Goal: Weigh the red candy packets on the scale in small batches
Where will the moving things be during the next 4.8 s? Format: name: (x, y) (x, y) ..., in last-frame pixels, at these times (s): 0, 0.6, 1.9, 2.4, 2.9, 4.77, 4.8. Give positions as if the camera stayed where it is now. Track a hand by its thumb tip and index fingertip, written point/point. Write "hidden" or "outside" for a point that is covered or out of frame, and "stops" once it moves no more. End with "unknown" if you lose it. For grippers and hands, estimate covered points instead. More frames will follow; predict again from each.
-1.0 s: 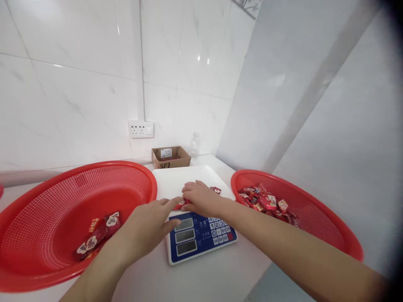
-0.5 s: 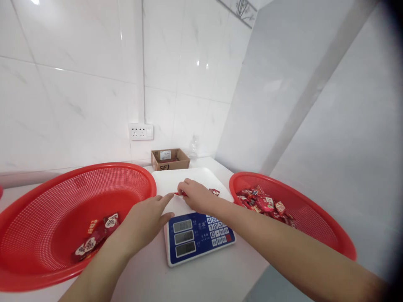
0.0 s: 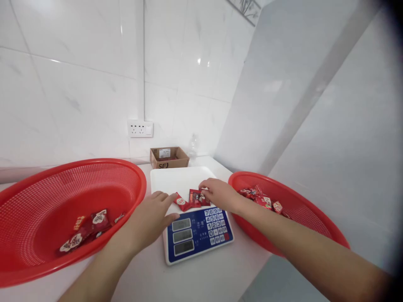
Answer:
left hand: (178, 212)/(178, 195) (192, 222)/(189, 202) (189, 222)/(188, 203) (190, 222)/(189, 203) (189, 222)/(189, 203) (175, 252)/(176, 217) (173, 257)/(175, 221)
right hand: (203, 192)/(198, 191) (219, 198)/(211, 200) (202, 206)/(200, 198) (195, 209)/(187, 199) (212, 197)/(207, 188) unknown

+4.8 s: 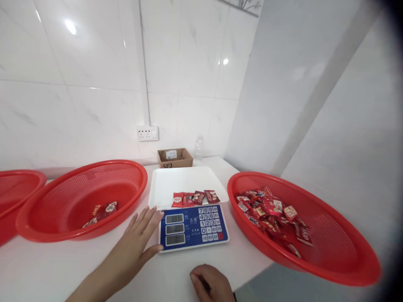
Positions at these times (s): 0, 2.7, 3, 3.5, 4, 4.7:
left hand: (160, 244)/(164, 213) outside (66, 257)/(93, 220) (90, 224)/(103, 220) unknown
right hand: (193, 273)/(190, 283) (191, 271)/(190, 269) (191, 268)/(188, 268) (193, 263)/(192, 263) (193, 257)/(190, 259) (196, 268)/(189, 268)

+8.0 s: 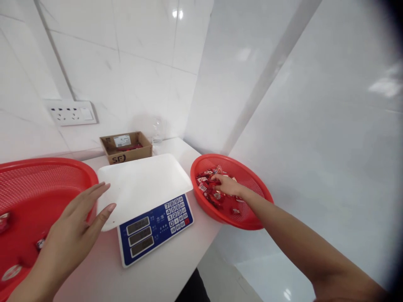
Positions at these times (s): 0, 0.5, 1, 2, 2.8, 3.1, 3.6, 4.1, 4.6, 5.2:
handful of red and orange candy packets: hidden (209, 189) (207, 166) (159, 190) (155, 192) stops
handful of red candy packets: hidden hidden hidden hidden hidden hidden (228, 187) (198, 169) (164, 180) (164, 175)
left hand: (110, 204)/(107, 186) (109, 209)/(107, 189) (115, 212)/(113, 191) (116, 215)/(117, 195) (119, 215)/(121, 196) (119, 216)/(120, 196) (119, 216)/(121, 196) (121, 216)/(122, 197) (118, 217)/(121, 197) (118, 218)/(122, 197)
right hand: (215, 189)/(209, 182) (210, 196)/(204, 188) (199, 168)/(201, 167) (165, 188)/(156, 182) unknown

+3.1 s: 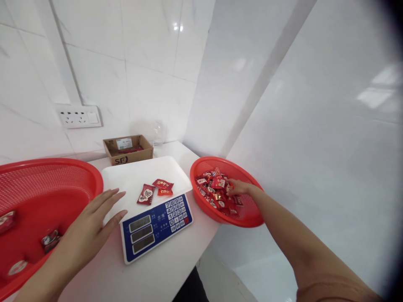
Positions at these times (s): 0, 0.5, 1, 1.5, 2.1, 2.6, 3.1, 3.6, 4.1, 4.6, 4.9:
handful of red candy packets: hidden (226, 190) (197, 171) (164, 181) (164, 176) (158, 183) (159, 182) (163, 184) (166, 186) stops
left hand: (123, 211)/(124, 194) (123, 211)/(124, 194) (125, 212)/(126, 195) (123, 212)/(125, 194) (122, 213)/(126, 195) (123, 213)/(126, 195) (123, 216)/(127, 197) (122, 214)/(125, 195) (123, 210)/(122, 193) (148, 194)/(149, 184) (169, 181)/(167, 174)

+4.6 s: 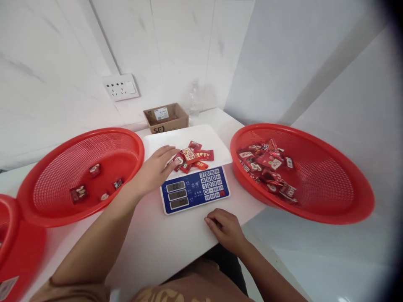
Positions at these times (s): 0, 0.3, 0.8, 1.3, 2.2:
left hand: (179, 161)/(181, 151) (202, 150)/(201, 143) (204, 151)/(203, 148) (142, 180)/(140, 165) (122, 194)/(119, 182)

